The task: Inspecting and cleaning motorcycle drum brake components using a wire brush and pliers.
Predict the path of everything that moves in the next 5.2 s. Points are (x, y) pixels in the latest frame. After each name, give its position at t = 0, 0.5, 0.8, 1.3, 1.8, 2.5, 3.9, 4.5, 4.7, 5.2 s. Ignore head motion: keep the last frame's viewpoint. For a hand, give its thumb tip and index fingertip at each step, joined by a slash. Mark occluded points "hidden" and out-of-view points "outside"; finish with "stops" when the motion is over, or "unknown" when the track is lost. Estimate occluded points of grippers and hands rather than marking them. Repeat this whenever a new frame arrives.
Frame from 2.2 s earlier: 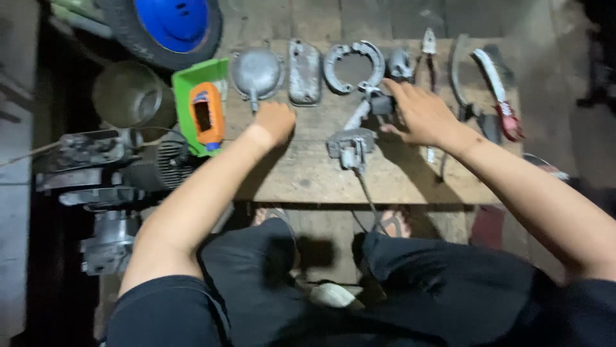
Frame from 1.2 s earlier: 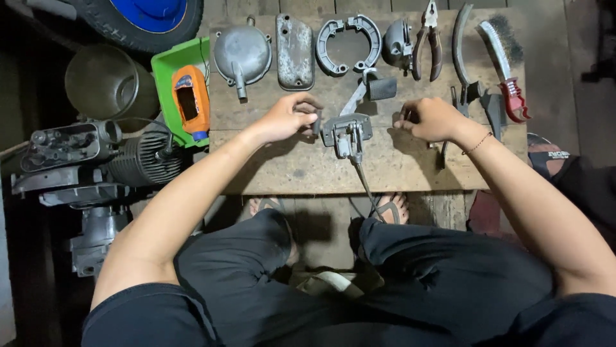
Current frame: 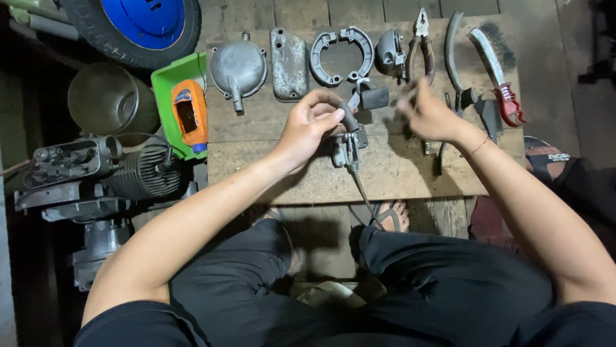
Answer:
dark gray metal sleeve: (348, 119) (320, 109) (349, 118) (354, 91) (364, 98) (358, 85) (354, 88) (355, 87) (347, 95) (289, 103)
left hand: (341, 109)/(339, 98) (312, 101)/(316, 95) (339, 101)/(346, 96) (345, 98)/(341, 76) (355, 106)/(354, 88) (345, 97)/(343, 75) (345, 97)/(345, 76) (342, 93)/(340, 71) (341, 91)/(339, 92) (304, 104)/(302, 97)
right hand: (394, 108)/(401, 96) (382, 86)/(389, 76) (341, 124)/(345, 109) (358, 100)/(365, 81) (352, 105)/(353, 88) (358, 91)/(366, 72) (356, 96)/(367, 75) (358, 96)/(369, 76) (355, 105)/(359, 96) (417, 76)/(420, 68)

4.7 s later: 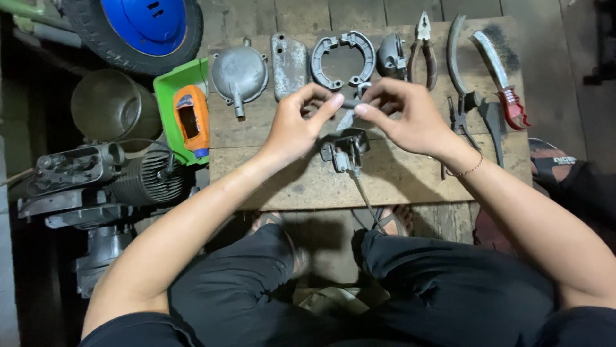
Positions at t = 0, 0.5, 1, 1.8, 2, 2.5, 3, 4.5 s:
dark gray metal sleeve: (348, 102) (290, 109) (286, 112) (291, 117) (292, 119) (291, 121) (292, 118) hidden
left hand: (342, 98)/(340, 99) (305, 110)/(303, 103) (300, 117)/(296, 108) (303, 122)/(300, 115) (302, 124)/(298, 116) (301, 124)/(298, 117) (302, 122)/(298, 113) (298, 82)/(257, 59)
right hand: (356, 112)/(360, 103) (419, 82)/(422, 73) (410, 110)/(416, 98) (405, 116)/(410, 105) (416, 119)/(415, 99) (459, 117)/(462, 114) (460, 136)/(472, 139) (443, 152)/(471, 147)

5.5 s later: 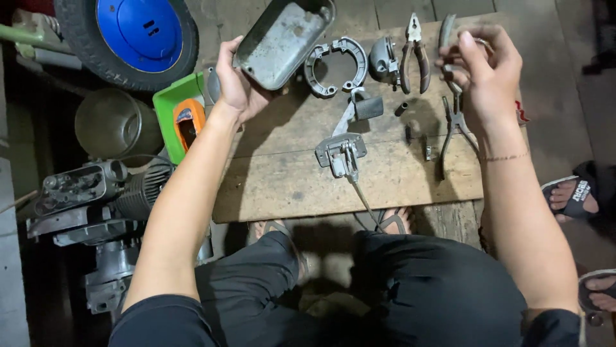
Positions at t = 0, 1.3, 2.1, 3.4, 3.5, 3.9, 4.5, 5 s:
rectangular metal cover: (284, 40) (283, 76) stops
round domed metal cover: (212, 87) (212, 87) (243, 72) (340, 114) (353, 119) (368, 148) (333, 125) (326, 131)
left hand: (238, 38)/(279, 45) (306, 95)/(263, 82) (259, 98)/(223, 48) (336, 123)/(346, 107) (339, 137)/(351, 111) (352, 199)/(355, 114) (284, 100)/(312, 94) (295, 111)/(313, 112)
right hand: (462, 35)/(463, 37) (432, 66)/(441, 60) (416, 61)/(417, 59) (361, 92)/(369, 128) (367, 88)/(382, 131) (365, 92)/(383, 134) (446, 104)/(463, 112) (439, 143)/(467, 136)

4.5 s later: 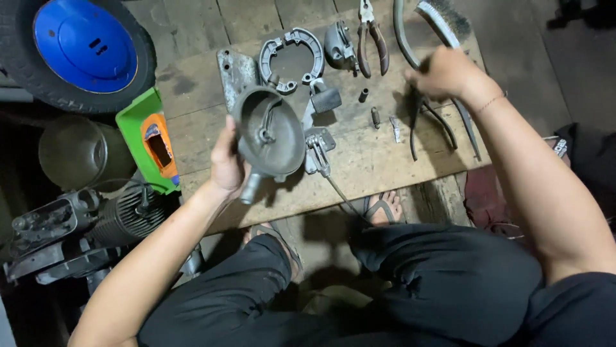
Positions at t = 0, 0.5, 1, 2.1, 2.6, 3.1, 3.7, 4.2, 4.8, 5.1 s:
round domed metal cover: (269, 132) (269, 139) (267, 140) (269, 137) (264, 137) (260, 142) (237, 141) (226, 132) (233, 134) (219, 131)
brown-handled combination pliers: (370, 34) (370, 34) (370, 34) (370, 34) (370, 23) outside (291, 104) (280, 121) (289, 121) (289, 121)
left hand: (232, 108)/(264, 95) (248, 116)/(270, 113) (252, 122)/(273, 119) (253, 118)/(272, 120) (257, 120)/(271, 114) (261, 127)/(267, 103) (273, 174)/(238, 98) (262, 158)/(216, 97) (256, 153)/(248, 112) (248, 146)/(242, 106)
right hand: (408, 83)/(428, 89) (409, 124)/(436, 113) (411, 129)/(434, 125) (361, 39)/(374, 38) (360, 39)/(375, 39) outside (309, 121)/(333, 132) (298, 144)/(326, 146) (303, 140)/(329, 146) (305, 139)/(331, 145)

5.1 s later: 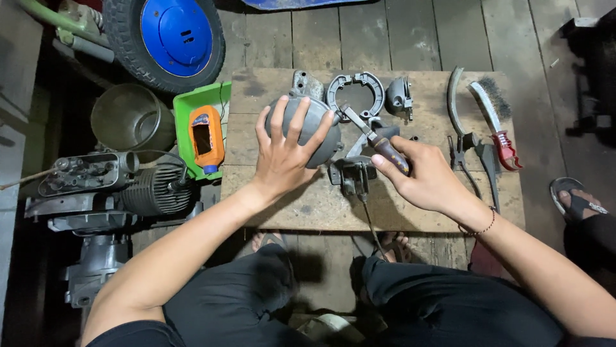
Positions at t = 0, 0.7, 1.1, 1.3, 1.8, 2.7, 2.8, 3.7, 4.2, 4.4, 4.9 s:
round domed metal cover: (303, 131) (301, 128) (299, 126) (300, 126) (307, 130) (315, 140) (316, 140) (316, 145) (321, 143) (317, 137) (310, 131)
brown-handled combination pliers: (373, 138) (379, 138) (380, 139) (380, 140) (377, 140) (378, 143) (378, 144) (387, 134) (377, 142) stops
left hand: (312, 152)/(335, 116) (317, 132)/(338, 119) (319, 133)/(340, 120) (320, 134)/(339, 121) (320, 138)/(339, 122) (322, 175)/(339, 122) (321, 175)/(338, 123) (331, 173)/(317, 116) (333, 177)/(333, 114) (324, 169)/(336, 116) (328, 144)/(346, 121)
right hand: (376, 157)/(396, 168) (378, 159)/(395, 163) (381, 166)/(393, 154) (389, 177)/(391, 170) (393, 184)/(381, 171) (398, 183)/(381, 168) (397, 183)/(381, 167) (399, 183)/(382, 147) (396, 181)/(374, 136) (398, 180)/(377, 134) (394, 181)/(380, 137)

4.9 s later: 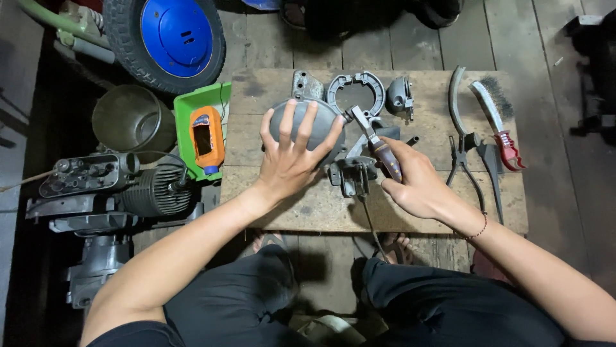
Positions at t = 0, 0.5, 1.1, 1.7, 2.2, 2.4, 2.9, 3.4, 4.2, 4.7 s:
round domed metal cover: (306, 133) (308, 136) (317, 144) (320, 147) (318, 144) (313, 139) (316, 153) (315, 156) (334, 161) (324, 156)
brown-handled combination pliers: (376, 142) (373, 146) (373, 149) (375, 148) (373, 146) (380, 129) (384, 130) (377, 138) (380, 138) (381, 139)
left hand: (325, 145)/(342, 122) (315, 160)/(340, 125) (322, 177)/(335, 123) (323, 183)/(338, 121) (321, 181)/(335, 120) (323, 173)/(319, 104) (297, 148)/(320, 133) (294, 137)/(317, 129) (319, 132)/(319, 134) (311, 121)/(313, 123)
right hand: (391, 183)/(377, 138) (386, 186)/(373, 149) (385, 184)/(373, 149) (385, 185)/(375, 150) (384, 180)/(370, 142) (395, 179)/(379, 142) (399, 178)/(378, 141) (394, 179)/(378, 133) (393, 176)/(384, 147) (398, 175)/(389, 148)

